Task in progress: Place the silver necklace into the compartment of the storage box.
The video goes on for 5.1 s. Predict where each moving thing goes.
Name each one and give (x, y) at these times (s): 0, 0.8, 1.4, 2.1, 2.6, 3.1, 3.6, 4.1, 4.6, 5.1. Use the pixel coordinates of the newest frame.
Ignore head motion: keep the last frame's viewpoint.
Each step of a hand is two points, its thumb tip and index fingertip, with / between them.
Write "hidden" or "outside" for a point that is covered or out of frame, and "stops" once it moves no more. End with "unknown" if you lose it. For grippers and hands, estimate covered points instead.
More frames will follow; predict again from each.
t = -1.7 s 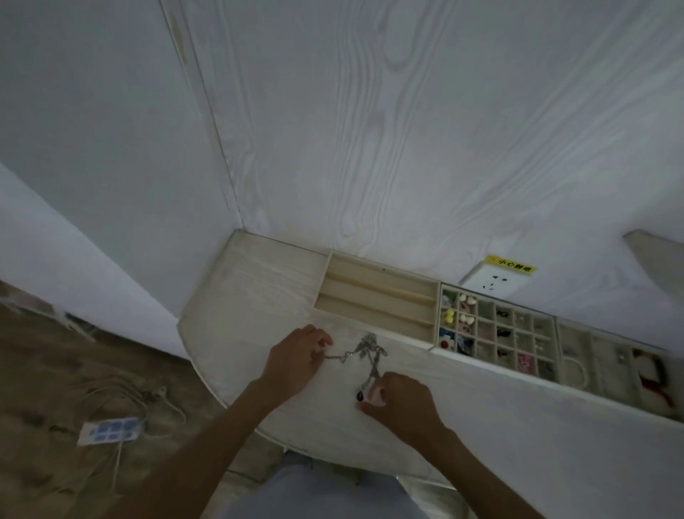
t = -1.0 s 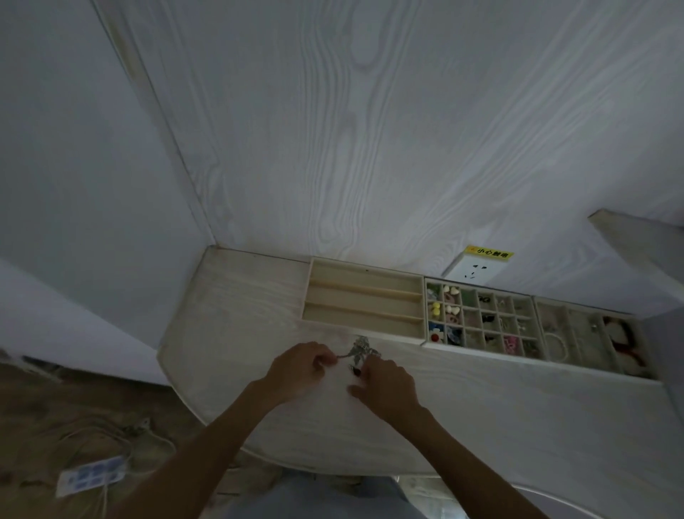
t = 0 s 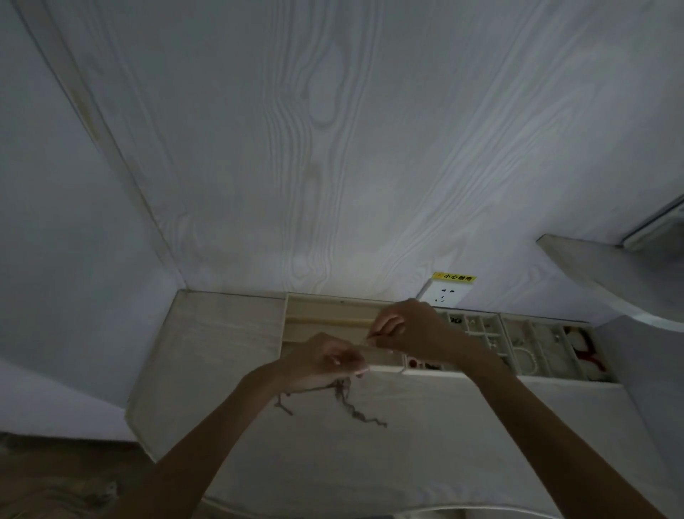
silver necklace with dark pendant: (363, 346) (388, 266) (372, 294) (345, 309) stops
left hand: (366, 367)/(368, 368) (349, 279)/(355, 275) (336, 293)/(338, 293) (298, 303)/(303, 297) (292, 303)/(298, 302) (290, 295)/(292, 297) (275, 328)/(301, 295) (285, 323)/(292, 304) (284, 319)/(294, 302) (285, 314)/(296, 298)
right hand: (368, 343)/(370, 339) (427, 265)/(431, 264) (411, 298)/(413, 297) (390, 306)/(391, 306) (383, 306)/(385, 307) (406, 307)/(394, 301) (411, 328)/(388, 300) (408, 323)/(387, 301) (406, 323)/(386, 306) (404, 320)/(383, 310)

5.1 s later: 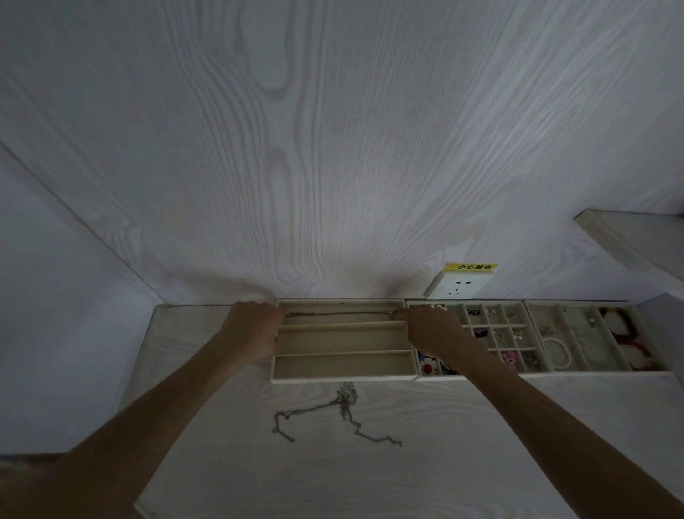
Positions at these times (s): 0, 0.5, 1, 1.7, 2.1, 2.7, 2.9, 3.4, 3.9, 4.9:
silver chain necklace: (307, 410) (307, 410) (307, 410) (275, 410) (287, 419) (264, 426) (262, 427) (279, 425) (355, 303) (382, 301)
left hand: (276, 326)/(288, 305) (273, 326)/(282, 307) (291, 424)/(288, 404) (228, 424)/(236, 409) (280, 425)/(283, 415) (250, 435)/(261, 413) (246, 448)/(259, 422) (277, 465)/(288, 373) (355, 354)/(356, 353) (343, 327)/(342, 322)
right hand: (413, 321)/(389, 310) (404, 315)/(390, 305) (382, 457)/(355, 416) (338, 402)/(323, 387) (296, 415)/(295, 403) (321, 447)/(317, 441) (322, 457)/(313, 450) (293, 397)/(293, 394) (374, 294)/(374, 299) (434, 286)/(434, 291)

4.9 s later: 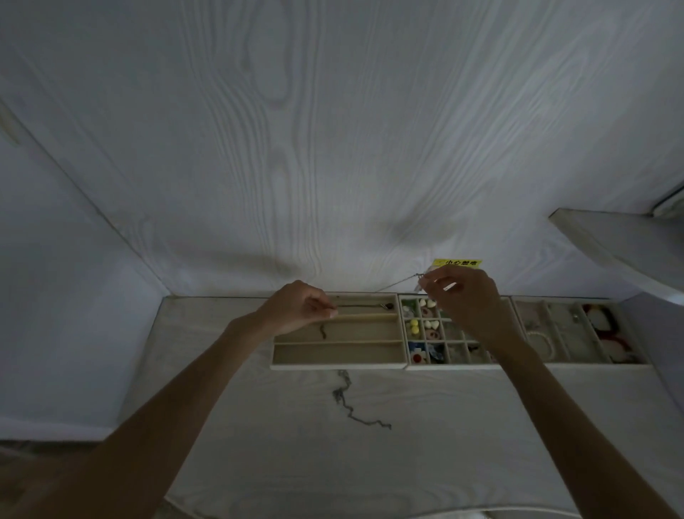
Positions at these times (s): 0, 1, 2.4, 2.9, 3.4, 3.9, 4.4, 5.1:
silver chain necklace: (374, 292) (339, 328) stops
left hand: (338, 316)/(338, 313) (280, 324)/(287, 325) (263, 354)/(302, 318) (259, 352)/(295, 315) (233, 392)/(269, 355) (260, 351)/(293, 323) (267, 346)/(289, 321) (272, 340)/(297, 313)
right hand: (421, 278)/(421, 282) (392, 323)/(398, 327) (409, 338)/(383, 314) (410, 341)/(389, 315) (410, 340)/(386, 325) (410, 334)/(385, 325) (410, 332)/(387, 323) (409, 328)/(389, 319)

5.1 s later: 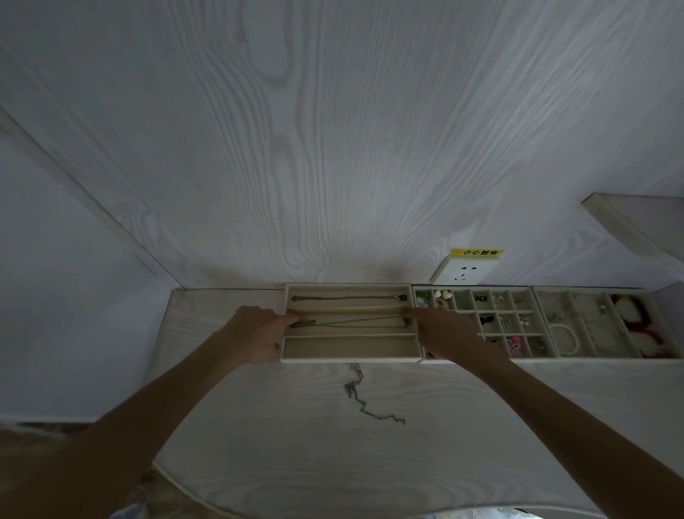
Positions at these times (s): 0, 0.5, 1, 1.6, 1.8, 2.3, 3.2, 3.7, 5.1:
silver chain necklace: (348, 321) (347, 321) (309, 322) (359, 333) stops
thin silver necklace with small pendant: (363, 406) (363, 406) (363, 406) (363, 406) (363, 406) (363, 406) (311, 415) (314, 415) (391, 350)
left hand: (281, 334)/(306, 305) (281, 332)/(304, 307) (275, 333)/(292, 317) (276, 326)/(293, 307) (307, 343)/(319, 323) (328, 449)/(354, 407) (304, 412)/(311, 402) (295, 408)/(312, 393) (354, 341)/(365, 345)
right hand: (423, 321)/(402, 311) (401, 319)/(376, 307) (334, 327)/(306, 313) (335, 311)/(317, 304) (368, 337)/(356, 334) (395, 453)/(370, 410) (314, 411)/(316, 400) (329, 412)/(335, 408) (423, 337)/(424, 346)

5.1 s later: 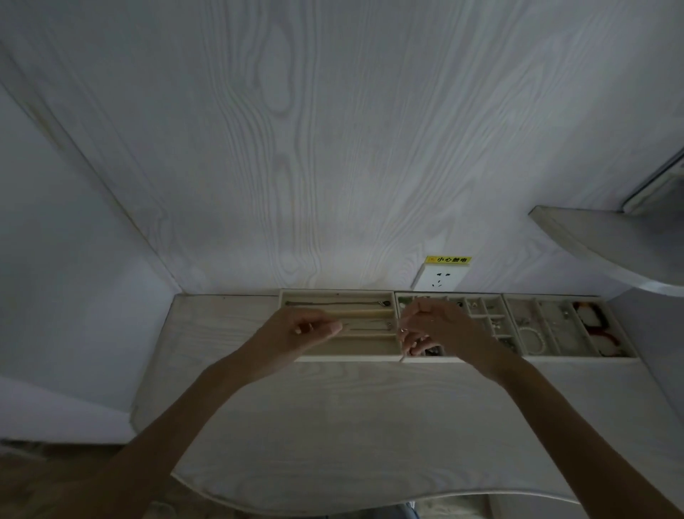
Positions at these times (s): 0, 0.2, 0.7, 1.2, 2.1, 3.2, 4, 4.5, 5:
thin silver necklace with small pendant: (371, 330) (369, 318) (368, 305) (371, 316) (337, 346) (339, 346) (339, 345) (339, 344) (329, 345)
left hand: (340, 325)/(350, 331) (333, 304)/(344, 311) (331, 308)/(336, 324) (327, 333)/(329, 334) (287, 337)/(287, 338) (262, 384)/(297, 335) (275, 371)/(294, 335) (278, 361)/(295, 328) (275, 360)/(290, 328)
right hand: (400, 325)/(400, 333) (400, 330)/(404, 328) (411, 303)/(405, 296) (420, 311)/(416, 299) (386, 339)/(380, 343) (424, 376)/(396, 357) (406, 344)/(385, 336) (395, 343)/(380, 337) (355, 351)/(335, 336)

